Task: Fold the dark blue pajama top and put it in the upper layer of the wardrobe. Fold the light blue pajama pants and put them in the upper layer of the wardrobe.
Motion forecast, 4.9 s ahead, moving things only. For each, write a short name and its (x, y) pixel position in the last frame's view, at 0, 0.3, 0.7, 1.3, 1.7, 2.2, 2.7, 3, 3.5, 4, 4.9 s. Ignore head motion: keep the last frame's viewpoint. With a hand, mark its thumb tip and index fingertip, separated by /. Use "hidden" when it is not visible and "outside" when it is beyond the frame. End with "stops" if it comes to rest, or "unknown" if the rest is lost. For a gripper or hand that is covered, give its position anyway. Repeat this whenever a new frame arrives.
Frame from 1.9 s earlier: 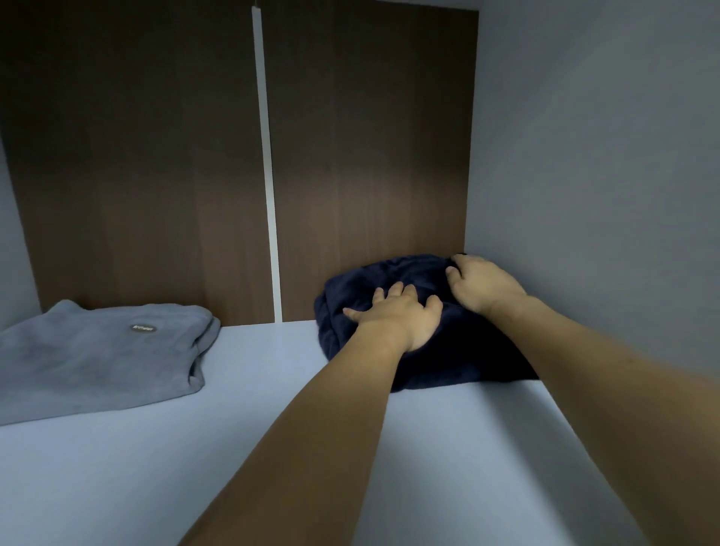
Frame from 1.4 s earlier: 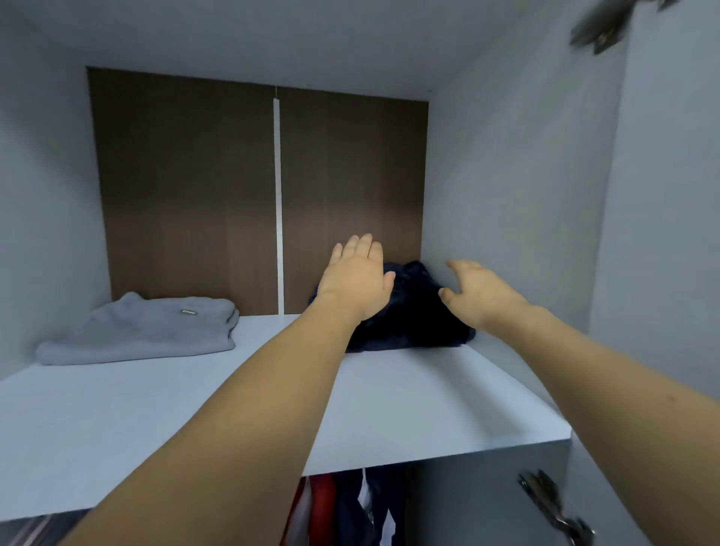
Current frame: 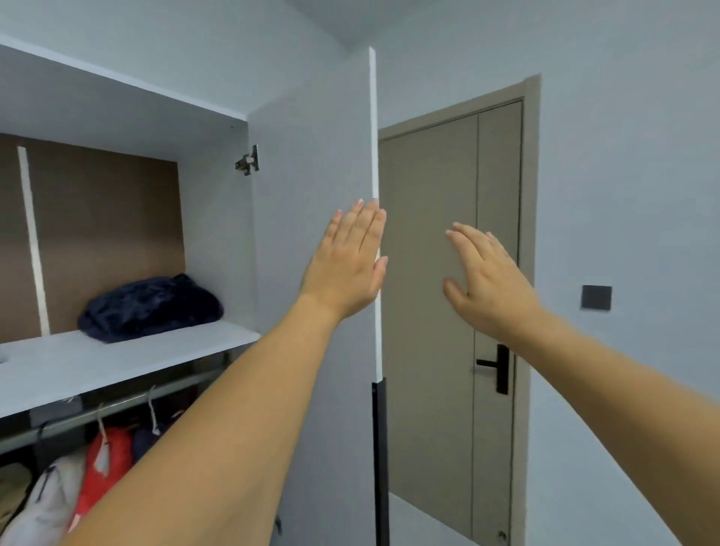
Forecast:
left hand: (380, 256)/(376, 209) (535, 294)/(529, 246) (625, 324)/(622, 286) outside outside outside outside outside outside outside outside
right hand: (448, 279)/(449, 232) (617, 317)/(620, 275) (718, 363)/outside outside outside outside outside outside outside outside outside

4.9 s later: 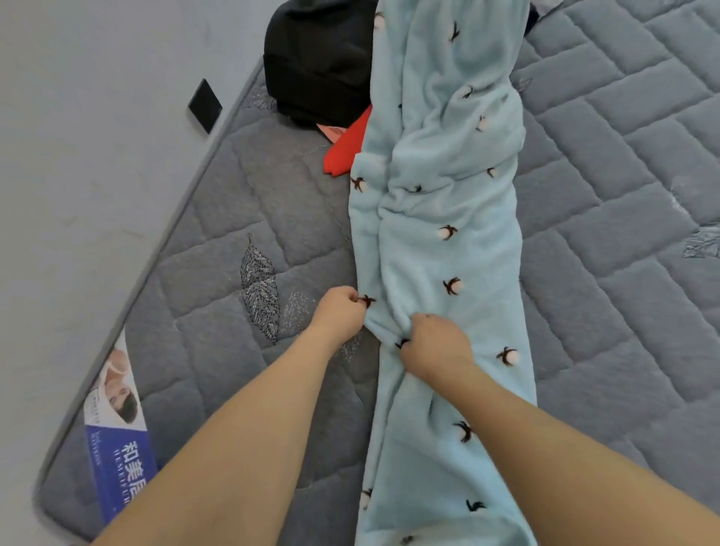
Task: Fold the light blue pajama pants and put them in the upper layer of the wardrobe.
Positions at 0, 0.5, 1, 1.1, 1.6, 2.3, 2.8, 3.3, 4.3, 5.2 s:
light blue pajama pants: (444, 259) (435, 247) (470, 351) (470, 354) (472, 353) outside (682, 271) (682, 271) outside outside
left hand: (364, 301)/(363, 311) (358, 315)/(341, 277) (321, 458)/(306, 443) (338, 405)/(323, 397) (398, 249)/(402, 249) outside/(714, 154) (674, 275)/(644, 230) (674, 285)/(638, 234) outside outside
right hand: (405, 340)/(412, 334) (532, 343)/(581, 323) (661, 518)/(652, 492) (616, 480)/(616, 461) (595, 289)/(574, 284) outside outside outside outside outside

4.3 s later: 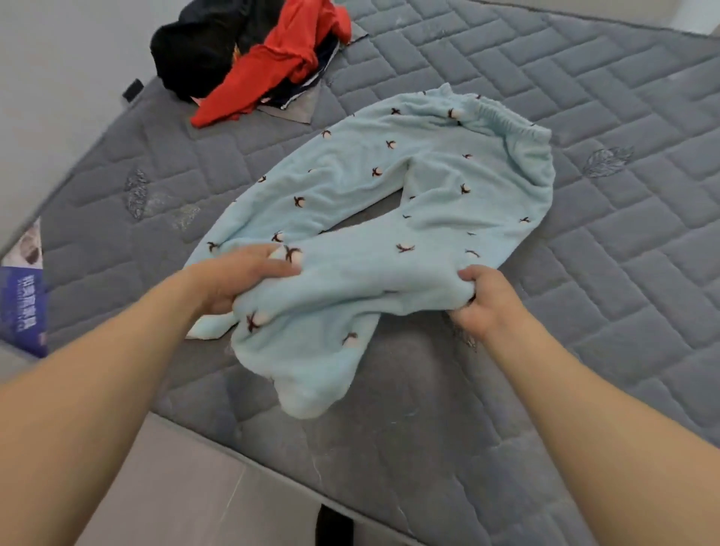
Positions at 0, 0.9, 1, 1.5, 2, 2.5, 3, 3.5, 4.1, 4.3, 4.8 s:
light blue pajama pants: (405, 231) (397, 250) (397, 250) (374, 230) (355, 216) (387, 260) (393, 249) (393, 254) (393, 255) (393, 257) (386, 262)
left hand: (302, 275)/(307, 269) (218, 453)/(199, 445) (210, 403)/(200, 400) (189, 302)/(186, 310) (213, 300)/(198, 280) (389, 238)/(365, 200) (392, 232)/(368, 195) (388, 236)/(366, 198) (387, 238)/(367, 198) (384, 238)/(366, 199) (359, 190)/(326, 165)
right hand: (451, 280)/(449, 259) (418, 401)/(416, 402) (397, 373)/(403, 371) (263, 281)/(269, 288) (336, 236)/(353, 241) (492, 167)/(528, 155) (518, 148)/(528, 141) (454, 140)/(467, 127) (427, 109)/(451, 97) (429, 120)/(436, 114) (493, 100)/(487, 93)

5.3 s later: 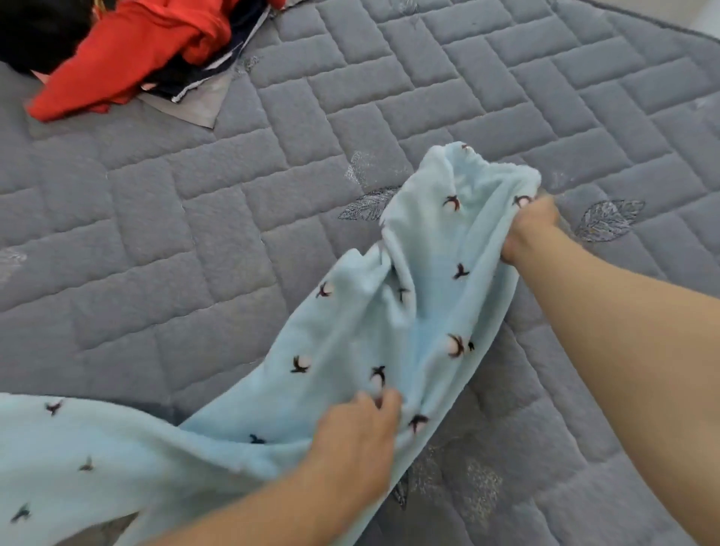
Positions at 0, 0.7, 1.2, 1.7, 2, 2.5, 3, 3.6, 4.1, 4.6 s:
light blue pajama pants: (360, 366) (386, 354) (382, 325) (382, 307) (345, 322) (328, 341) (319, 389) (325, 427) (287, 494) (314, 449)
left hand: (374, 432)/(388, 389) (380, 275)/(347, 276) (361, 265)/(330, 276) (377, 238)/(325, 207) (278, 374)/(257, 350) outside/(240, 505) outside outside outside outside
right hand: (531, 185)/(497, 195) (490, 211)/(485, 220) (498, 212)/(495, 224) (519, 198)/(526, 213) (410, 322)/(440, 316) (324, 351)/(340, 359) (334, 477)/(337, 454) outside outside outside

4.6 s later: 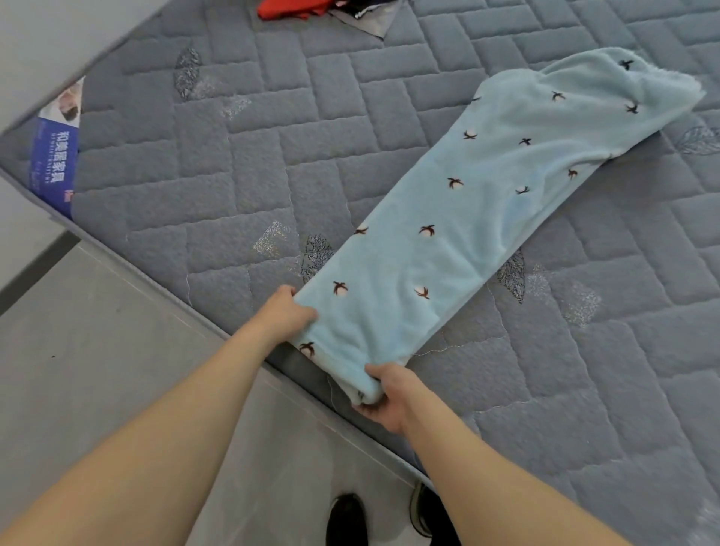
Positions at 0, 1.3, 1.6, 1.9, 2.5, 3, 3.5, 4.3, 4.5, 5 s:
light blue pajama pants: (489, 203) (561, 163) (576, 156) (524, 179) (500, 185) (515, 188) (520, 173) (528, 178) (531, 166) (519, 175)
left hand: (316, 313)/(303, 305) (560, 57)/(553, 65) (630, 37)/(582, 20) (476, 158)/(448, 143) (511, 115)/(485, 131) (515, 137)/(484, 139) (508, 135)/(482, 148) (559, 80)/(526, 108) (539, 113)/(523, 101) (506, 159)/(498, 134)
right hand: (360, 370)/(359, 369) (583, 169)/(587, 178) (706, 89)/(687, 109) (573, 221)/(561, 226) (575, 117)/(578, 131) (601, 140)/(638, 151) (592, 152)/(608, 174) (608, 132)/(620, 159) (602, 136)/(617, 165) (599, 138)/(619, 164)

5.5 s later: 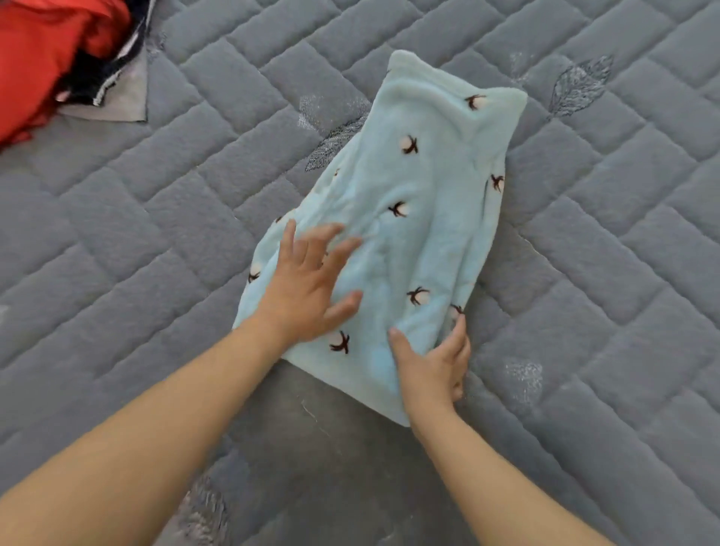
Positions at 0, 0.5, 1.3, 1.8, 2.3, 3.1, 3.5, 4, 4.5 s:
light blue pajama pants: (388, 242) (389, 276) (370, 444) outside hidden hidden hidden hidden hidden
left hand: (363, 290)/(357, 239) (300, 366)/(308, 346) (337, 409)/(331, 389) outside/(674, 487) unknown
right hand: (393, 326)/(462, 315) (425, 376)/(454, 340) (411, 394)/(416, 380) outside unknown

